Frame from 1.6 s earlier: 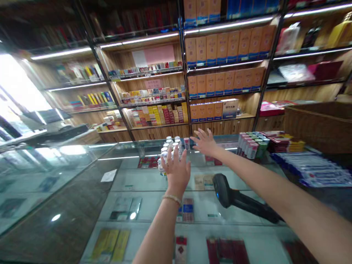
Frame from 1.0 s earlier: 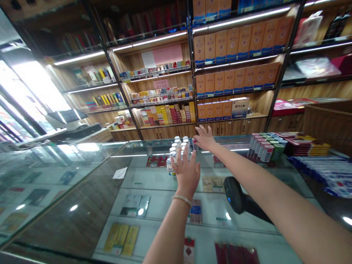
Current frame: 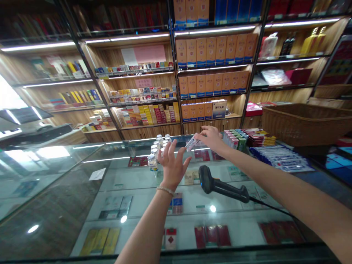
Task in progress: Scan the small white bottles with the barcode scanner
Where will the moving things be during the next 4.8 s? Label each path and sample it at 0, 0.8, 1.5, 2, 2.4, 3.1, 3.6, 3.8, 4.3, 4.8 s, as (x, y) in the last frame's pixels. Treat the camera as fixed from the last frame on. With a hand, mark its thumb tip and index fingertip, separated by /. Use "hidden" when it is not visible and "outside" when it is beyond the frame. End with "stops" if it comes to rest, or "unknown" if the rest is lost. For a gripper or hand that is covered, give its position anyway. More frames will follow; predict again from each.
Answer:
pink and white candy tube: (191, 143) (203, 154) (206, 157) (202, 155) (197, 154) (195, 153) stops
black handheld barcode scanner: (218, 186) (218, 186) (218, 186) (218, 186) (218, 186) (218, 176) (226, 172) (225, 178) (225, 183) (226, 181)
left hand: (190, 156)/(184, 150) (197, 158)/(194, 155) (200, 161)/(197, 157) (194, 159)/(191, 155) (190, 158)/(188, 155) stops
right hand: (195, 135)/(197, 140) (210, 152)/(214, 154) (214, 157)/(213, 153) (210, 163)/(210, 147) (210, 202)/(210, 165) (219, 184)/(215, 173) (225, 183)/(217, 168) (224, 192)/(216, 177) (224, 197)/(215, 180) (225, 197)/(217, 179)

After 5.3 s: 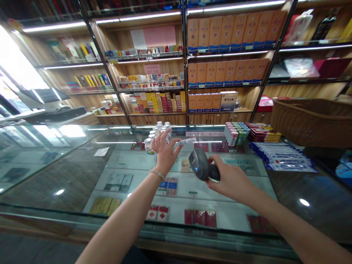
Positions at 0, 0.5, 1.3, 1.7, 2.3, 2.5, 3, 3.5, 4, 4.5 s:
pink and white candy tube: (188, 141) (188, 141) (189, 141) (189, 142) (195, 141) (196, 143) (199, 142) (201, 147) (206, 142) (230, 140)
left hand: (181, 145)/(179, 142) (182, 145)/(180, 142) (182, 145)/(180, 142) (182, 145)/(180, 142) (186, 146)/(185, 143) (187, 147)/(186, 144) (191, 149)/(189, 142) (192, 151)/(193, 149) (201, 150)/(199, 149) (227, 146)/(222, 146)
right hand: (208, 179)/(208, 165) (209, 175)/(208, 166) (208, 178)/(206, 168) (200, 183)/(203, 156) (202, 144)/(205, 134) (200, 145)/(202, 138) (204, 143)/(205, 139) (208, 149)/(207, 140) (213, 138)/(209, 134) (236, 131)/(232, 129)

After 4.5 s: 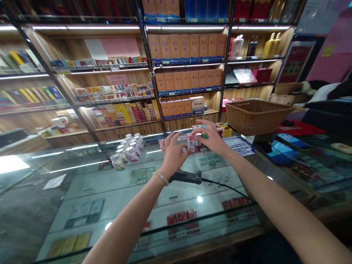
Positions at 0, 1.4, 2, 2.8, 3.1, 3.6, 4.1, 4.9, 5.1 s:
pink and white candy tube: (191, 144) (200, 142) stops
left hand: (190, 149)/(188, 150) (200, 147)/(197, 148) (198, 155)/(194, 145) (202, 154)/(198, 147) (201, 153)/(199, 146) (201, 153)/(198, 146) (201, 153)/(196, 145) (187, 143)/(183, 137) (171, 144)/(169, 137)
right hand: (194, 136)/(192, 135) (203, 140)/(200, 138) (204, 151)/(206, 145) (204, 151)/(203, 146) (204, 151)/(202, 146) (204, 150)/(203, 145) (202, 150)/(205, 142) (200, 146)/(199, 136) (192, 148)/(189, 138)

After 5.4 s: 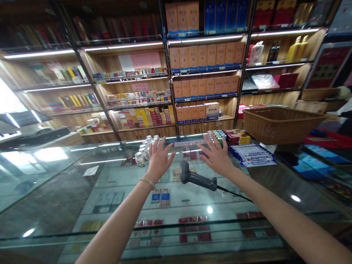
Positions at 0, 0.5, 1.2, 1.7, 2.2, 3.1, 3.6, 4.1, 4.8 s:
small white bottle with purple label: hidden hidden hidden hidden hidden (181, 150) (187, 153) (191, 152) (194, 153)
left hand: (174, 153)/(172, 145) (166, 159)/(167, 154) (153, 157)/(150, 147) (154, 155)/(149, 149) (155, 153)/(153, 152) (182, 148)/(178, 147) (182, 147)/(181, 145) (183, 150)/(183, 146) (185, 155)/(184, 150)
right hand: (201, 156)/(198, 146) (193, 162)/(192, 153) (191, 171)/(189, 161) (192, 171)/(190, 160) (192, 169)/(191, 158) (194, 164)/(195, 153) (187, 161)/(190, 153) (194, 158)/(196, 153) (198, 156)/(199, 150)

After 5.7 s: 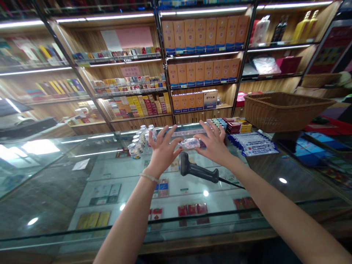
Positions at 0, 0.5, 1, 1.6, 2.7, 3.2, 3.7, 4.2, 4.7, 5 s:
black handheld barcode scanner: (195, 169) (195, 169) (195, 169) (195, 169) (195, 169) (195, 169) (195, 169) (193, 167) (199, 154) (197, 160)
small white bottle with purple label: (190, 144) (187, 140) (187, 138) (186, 142) (186, 138) (181, 137) (180, 140) (177, 139) (173, 138) (173, 137)
left hand: (180, 149)/(182, 143) (180, 144)/(176, 131) (191, 148)/(177, 131) (188, 152)/(179, 131) (186, 145)/(179, 138) (178, 144)/(174, 137) (176, 146)/(173, 140) (175, 146)/(171, 139) (171, 144)/(166, 138) (172, 144)/(167, 138)
right hand: (196, 148)/(195, 139) (190, 146)/(193, 139) (189, 144)/(193, 141) (192, 141)/(193, 134) (190, 127)/(193, 131) (187, 140)/(196, 127) (184, 181)/(191, 157) (194, 174)/(192, 166) (194, 164)/(196, 161) (191, 172)/(191, 162)

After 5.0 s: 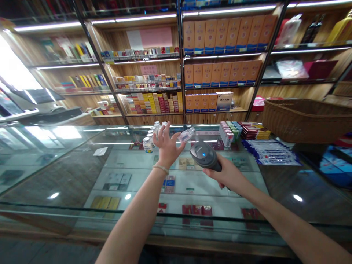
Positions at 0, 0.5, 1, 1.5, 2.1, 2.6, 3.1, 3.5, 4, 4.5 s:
black handheld barcode scanner: (211, 160) (211, 160) (209, 158) (204, 163) (203, 166) (206, 168) stops
small white bottle with purple label: (186, 135) (187, 135) (186, 135) (186, 134) (187, 135) (187, 134) (191, 134) (193, 137) (197, 138) (197, 141)
left hand: (185, 141)/(180, 135) (184, 142)/(180, 136) (184, 141)/(180, 136) (183, 141)/(180, 135) (183, 141)/(180, 136) (184, 141)/(180, 136) (189, 142)/(184, 135) (191, 144)/(187, 138) (194, 141)/(189, 133) (196, 147)/(195, 142)
right hand: (203, 171)/(203, 161) (204, 171)/(204, 164) (207, 168)/(207, 153) (205, 169)/(203, 158) (204, 172)/(203, 162) (201, 176)/(202, 161) (200, 146)/(206, 140) (196, 130)/(201, 133) (198, 131)/(197, 126) (199, 136)/(194, 130)

